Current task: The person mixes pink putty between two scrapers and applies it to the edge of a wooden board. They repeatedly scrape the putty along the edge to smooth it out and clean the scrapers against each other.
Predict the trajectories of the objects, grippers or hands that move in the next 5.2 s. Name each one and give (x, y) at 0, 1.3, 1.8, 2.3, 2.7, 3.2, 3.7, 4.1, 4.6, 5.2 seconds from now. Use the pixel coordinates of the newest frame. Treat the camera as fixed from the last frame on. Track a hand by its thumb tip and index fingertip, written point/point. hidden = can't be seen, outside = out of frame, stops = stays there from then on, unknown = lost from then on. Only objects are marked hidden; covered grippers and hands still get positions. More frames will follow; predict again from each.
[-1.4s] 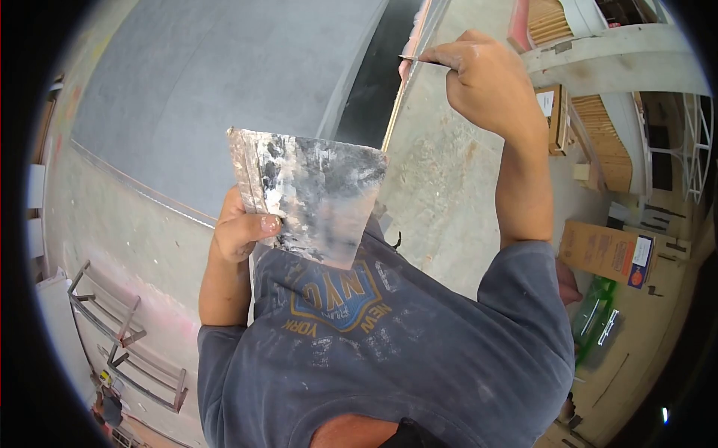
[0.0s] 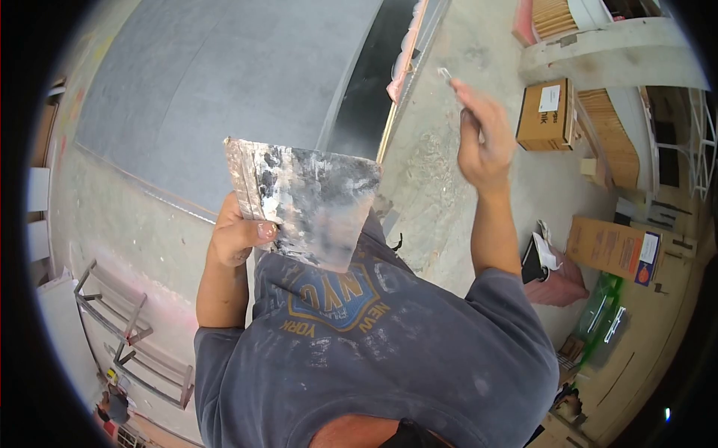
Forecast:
large putty-stained metal scraper: (303, 202) (303, 172) (297, 165) (297, 164) (293, 167) (289, 165) (290, 166) (296, 164) (295, 164) (286, 162)
small metal scraper: (450, 78) outside (419, 54) (403, 109) (426, 112) (421, 125) (399, 112) (394, 147) (408, 191) (423, 187)
left hand: (266, 229)/(284, 185) (276, 219)/(293, 179) (273, 215)/(289, 172) (269, 211)/(291, 174) (264, 213)/(280, 168) (258, 209)/(274, 167) (258, 209)/(273, 164) (266, 209)/(280, 164) (261, 207)/(281, 166) (252, 202)/(267, 160)
right hand: (464, 113)/(456, 96) (462, 9)/outside (454, 59)/(421, 49) (448, 111)/(406, 105) (459, 137)/(438, 128) (430, 159)/(414, 155) (444, 130)/(416, 121) (450, 164)/(417, 155) (441, 229)/(415, 215) (437, 223)/(420, 217)

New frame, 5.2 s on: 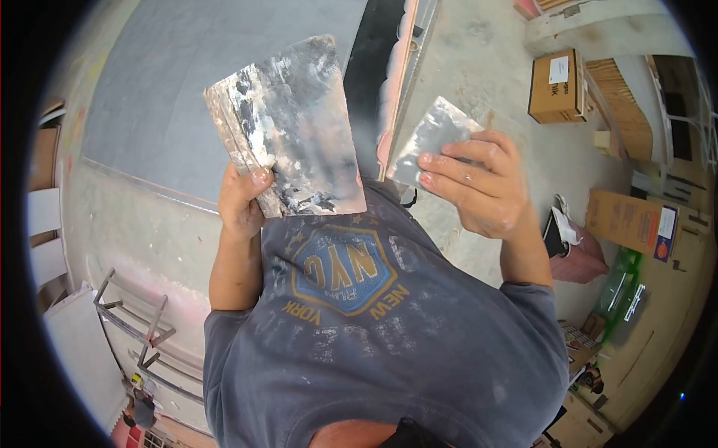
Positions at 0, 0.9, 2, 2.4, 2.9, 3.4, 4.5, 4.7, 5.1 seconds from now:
large putty-stained metal scraper: (287, 129) (292, 127) (275, 82) (280, 89) (288, 87) (270, 29) (321, 52) (317, 52) (315, 57)
small metal scraper: (435, 141) (420, 147) (472, 64) (413, 57) (414, 203) (444, 95) outside outside outside
left hand: (252, 173)/(267, 131) (255, 167)/(278, 127) (230, 131)/(266, 81) (236, 123)/(270, 77) (245, 113)/(278, 72) (248, 73)/(258, 36) (286, 92)/(310, 62) (284, 88)/(308, 61) (284, 91)/(308, 69)
right hand: (453, 180)/(435, 173) (442, 197)/(423, 188) (488, 110)/(467, 87) (455, 73)/(421, 57) (458, 219)/(427, 210) (485, 126)/(452, 112) outside outside outside

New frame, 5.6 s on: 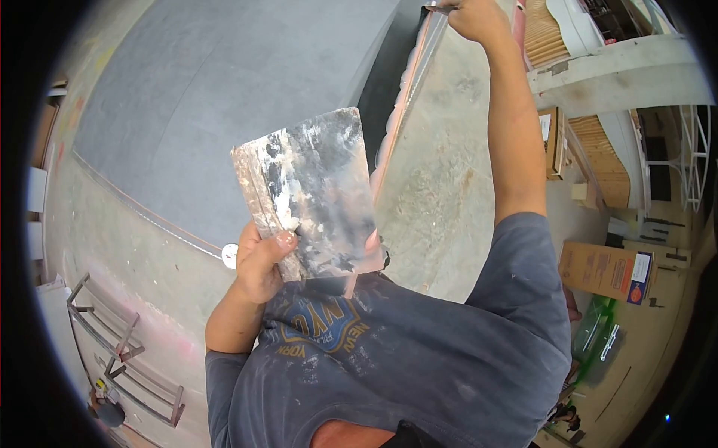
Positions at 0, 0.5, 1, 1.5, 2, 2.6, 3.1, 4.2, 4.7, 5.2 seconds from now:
large putty-stained metal scraper: (309, 195) (312, 196) (310, 194) (310, 196) (312, 199) (284, 132) (237, 105) (248, 163) (279, 186) (286, 200)
small metal scraper: (442, 7) (440, 42) (437, 46) (443, 8) (433, 35) (444, 80) (455, 31) (403, 128) (367, 272) (410, 284)
left hand: (282, 237)/(297, 201) (283, 237)/(301, 201) (283, 235)/(300, 198) (282, 236)/(301, 199) (283, 239)/(303, 199) (277, 177)/(287, 132) (218, 163)/(237, 105) (221, 195)/(237, 155) (251, 205)/(270, 169) (269, 232)/(287, 186)
right hand: (459, 13)/(443, 6) (463, 43)/(446, 31) (447, 58)/(437, 42) (458, 13)/(445, 4) (456, 37)/(438, 29) (462, 105)/(454, 81) (479, 54)/(455, 28) (444, 146)/(418, 125) (399, 296)/(374, 285) (429, 309)/(416, 306)

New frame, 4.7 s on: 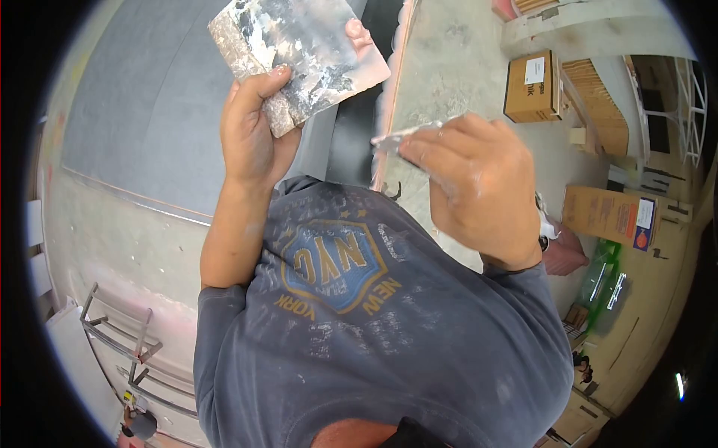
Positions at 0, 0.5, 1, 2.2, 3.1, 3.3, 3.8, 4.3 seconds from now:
large putty-stained metal scraper: (298, 54) (314, 47) (362, 7) outside hidden outside outside outside
small metal scraper: (406, 137) (469, 120) (527, 47) (498, 49) (461, 14) (431, 11) (378, 11) (369, 13)
left hand: (266, 73)/(287, 42) (294, 79)/(313, 41) (362, 76)/(353, 27) (315, 28)/outside outside outside outside outside
right hand: (446, 165)/(417, 149) (490, 162)/(482, 142) (533, 101)/(532, 80) (505, 77)/(520, 62) (467, 13)/(460, 3) (435, 10)/(427, 5) (383, 12)/(376, 9) (373, 17)/(368, 10)

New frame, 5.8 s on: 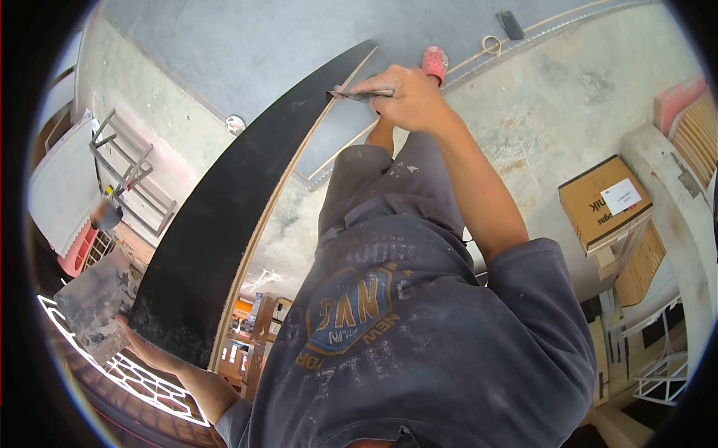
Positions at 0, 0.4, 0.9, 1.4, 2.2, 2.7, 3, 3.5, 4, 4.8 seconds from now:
small metal scraper: (361, 94) (371, 98) (368, 111) (359, 88) (360, 100) (351, 123) (370, 89) (356, 100) (354, 126) (341, 161)
right hand: (379, 103)/(357, 92) (381, 109)/(369, 93) (383, 122)/(368, 105) (378, 95)/(358, 83) (373, 115)/(360, 100) (373, 142)/(357, 128) (384, 95)/(368, 81) (372, 108)/(355, 93) (372, 135)/(343, 123) (364, 178)/(346, 167)

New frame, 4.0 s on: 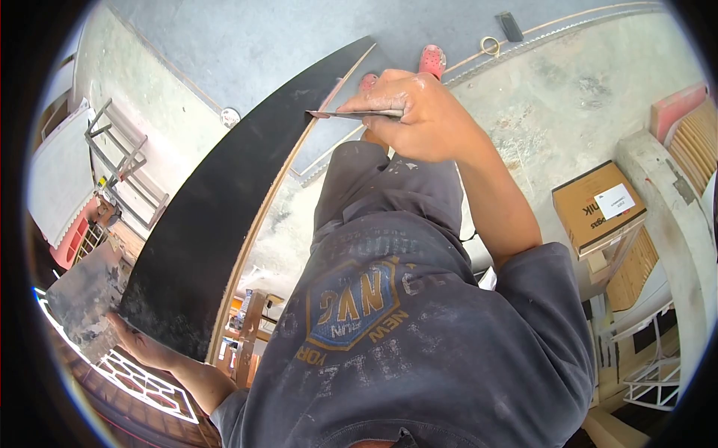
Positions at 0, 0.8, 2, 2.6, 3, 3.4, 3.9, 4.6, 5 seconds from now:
small metal scraper: (353, 114) (338, 151) (353, 127) (364, 105) (344, 136) (347, 187) (316, 161) (338, 128) (350, 151)
left hand: (115, 320)/(110, 296) (113, 318)/(112, 293) (109, 319)/(109, 291) (109, 318)/(109, 290) (110, 315)/(106, 279) stops
right hand: (371, 124)/(342, 111) (360, 170)/(343, 157) (373, 144)/(352, 125) (381, 118)/(359, 96) (371, 145)/(333, 130) (381, 187)/(329, 170) (346, 200)/(319, 191) (381, 134)/(327, 121) (391, 156)/(333, 141)

